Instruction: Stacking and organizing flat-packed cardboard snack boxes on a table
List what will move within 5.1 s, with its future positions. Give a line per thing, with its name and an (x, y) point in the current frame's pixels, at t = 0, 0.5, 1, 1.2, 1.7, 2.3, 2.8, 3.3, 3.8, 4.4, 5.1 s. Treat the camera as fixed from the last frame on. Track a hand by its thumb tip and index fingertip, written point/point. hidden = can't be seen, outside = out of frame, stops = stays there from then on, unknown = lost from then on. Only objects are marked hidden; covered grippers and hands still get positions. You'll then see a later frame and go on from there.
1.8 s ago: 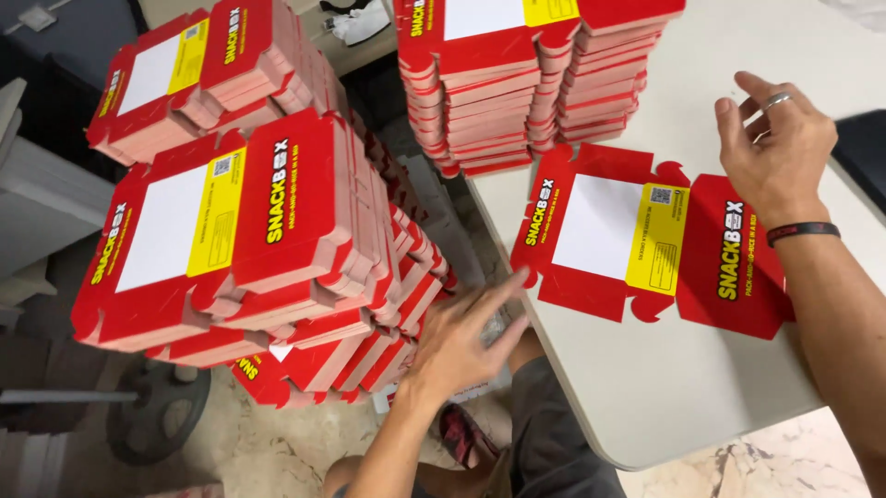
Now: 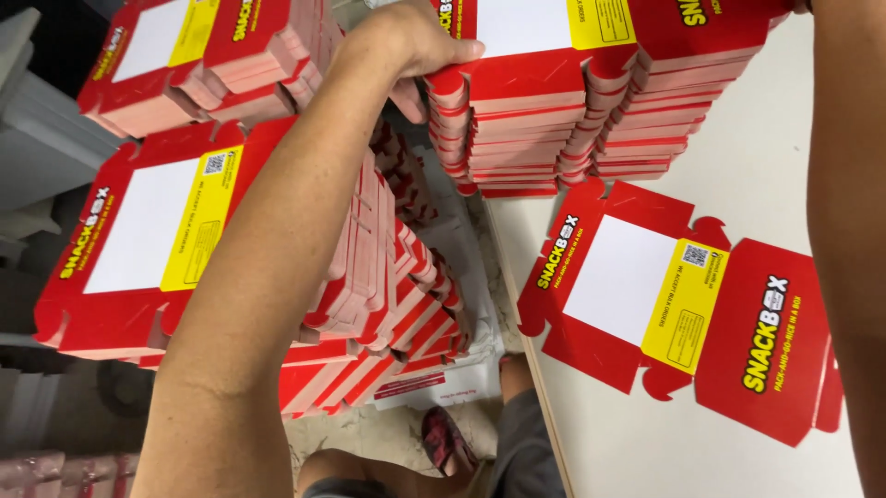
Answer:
thick bundle of flat red snack boxes: (588, 35) (596, 43) outside outside outside (834, 448) (821, 450) outside outside outside outside
left hand: (486, 50)/(441, 65) (493, 51)/(448, 79) (493, 51)/(453, 59) (500, 50)/(459, 66) (495, 50)/(449, 38) (594, 336)/(612, 294) (627, 410)/(606, 312) outside/(605, 478) outside outside outside

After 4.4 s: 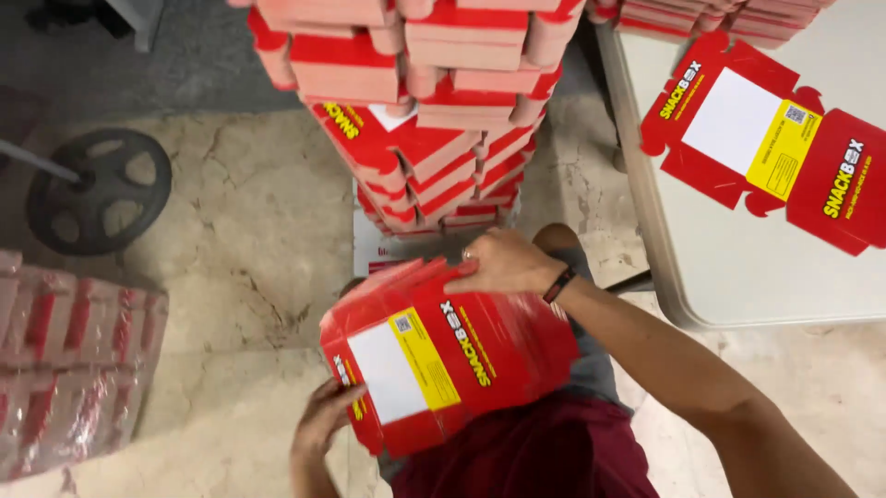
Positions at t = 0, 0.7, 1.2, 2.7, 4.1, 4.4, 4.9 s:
thick bundle of flat red snack boxes: (443, 353) (463, 373) (473, 376) (468, 362) (463, 352) stops
left hand: (355, 390)/(341, 373) (351, 301)/(375, 342) (358, 306)/(376, 355) (361, 306)/(374, 350) (371, 299)/(374, 341) stops
right hand: (445, 295)/(490, 280) (571, 367)/(536, 338) (550, 363)/(527, 350) (535, 359)/(516, 319) (513, 357)/(502, 313) (517, 322)/(489, 312) (501, 366)/(489, 314)

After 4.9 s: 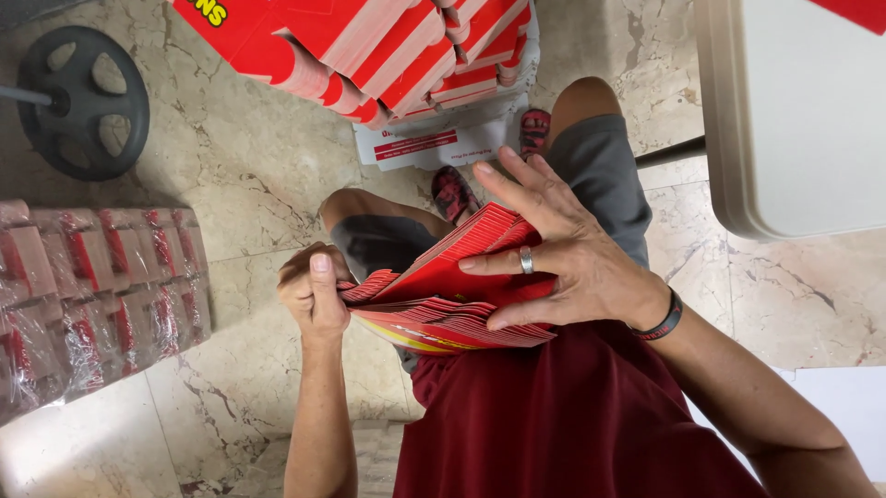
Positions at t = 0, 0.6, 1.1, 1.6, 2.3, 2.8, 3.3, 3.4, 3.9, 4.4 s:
single flat red snack box: (858, 11) (858, 11) (858, 11) (858, 11) outside outside hidden outside outside outside
thick bundle of flat red snack boxes: (443, 290) (441, 291) (443, 292) (444, 293) (490, 230) outside outside outside outside outside
left hand: (321, 256)/(347, 290) (323, 255)/(349, 287) (322, 254)/(347, 286) (325, 257)/(358, 283) (426, 215)/(416, 199) outside outside outside outside (856, 13)/(792, 29)
right hand: (485, 325)/(462, 271) (478, 332)/(446, 274) (471, 318)/(447, 273) (471, 274)/(447, 274) outside outside outside outside outside outside

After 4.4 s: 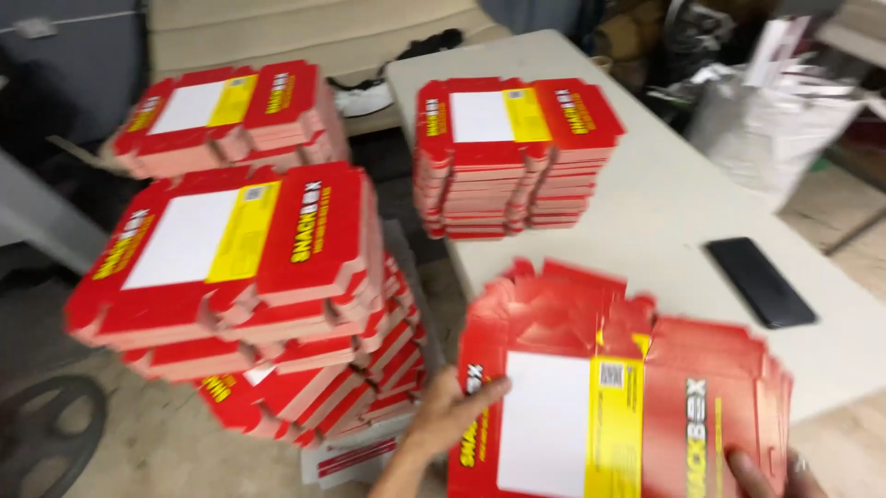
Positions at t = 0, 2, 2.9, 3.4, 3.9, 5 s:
single flat red snack box: (616, 415) (369, 110) (241, 238) (233, 235) (243, 236) (243, 236)
thick bundle of flat red snack boxes: (620, 415) (331, 127) (215, 246) (216, 241) (232, 243) (232, 243)
left hand: (505, 385)/(501, 386) (14, 106)/(35, 104) (100, 341)/(87, 278) (122, 322)/(92, 297) (485, 408)/(466, 336) (477, 168)/(432, 147)
right hand: (742, 461)/(741, 465) (524, 79)/(530, 40) (315, 200)/(360, 228) (309, 193)/(374, 222) (582, 99)/(608, 104) (593, 65)/(599, 83)

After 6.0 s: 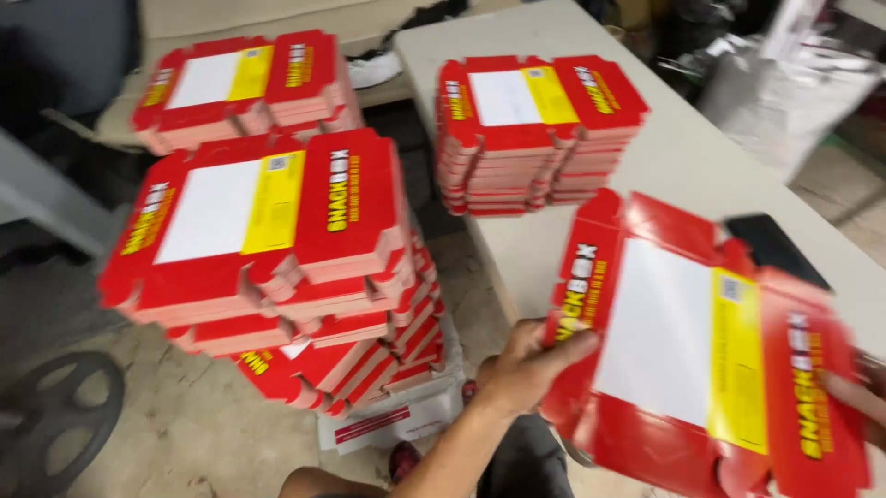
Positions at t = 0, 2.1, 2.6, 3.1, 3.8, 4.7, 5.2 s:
bundle of flat red snack boxes: (727, 362) (584, 450) (611, 413) (842, 111) (250, 210) (240, 211) (236, 235)
loose bundle of flat red snack boxes: hidden (677, 404) (693, 318) (631, 323) (573, 333) stops

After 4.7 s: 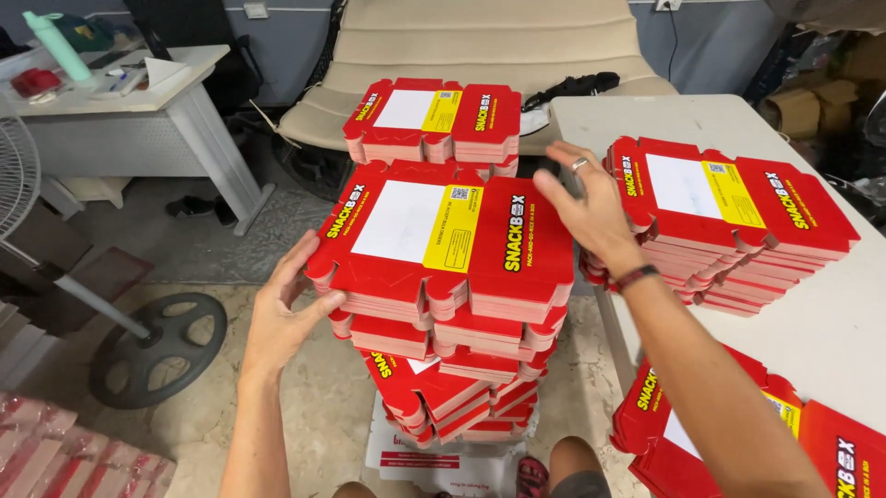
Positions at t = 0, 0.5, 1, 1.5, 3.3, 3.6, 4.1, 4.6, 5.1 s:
bundle of flat red snack boxes: (446, 235) (447, 256) (447, 256) (447, 256) (447, 256) (454, 258) (456, 255) (449, 235) (444, 236)
single flat red snack box: (446, 225) (450, 229) (730, 81) (456, 199) (450, 249) hidden hidden hidden hidden
left hand: (348, 301)/(316, 241) (306, 272)/(282, 225) (400, 326)/(398, 246) (374, 216)/(371, 210) unknown
right hand: (529, 190)/(534, 163) (527, 263)/(513, 259) (836, 124)/(839, 78) (550, 262)/(532, 225) (481, 328)/(477, 288) (523, 347)/(552, 338) (578, 192)/(587, 177) (540, 182)/(539, 183) (536, 164)/(523, 185)

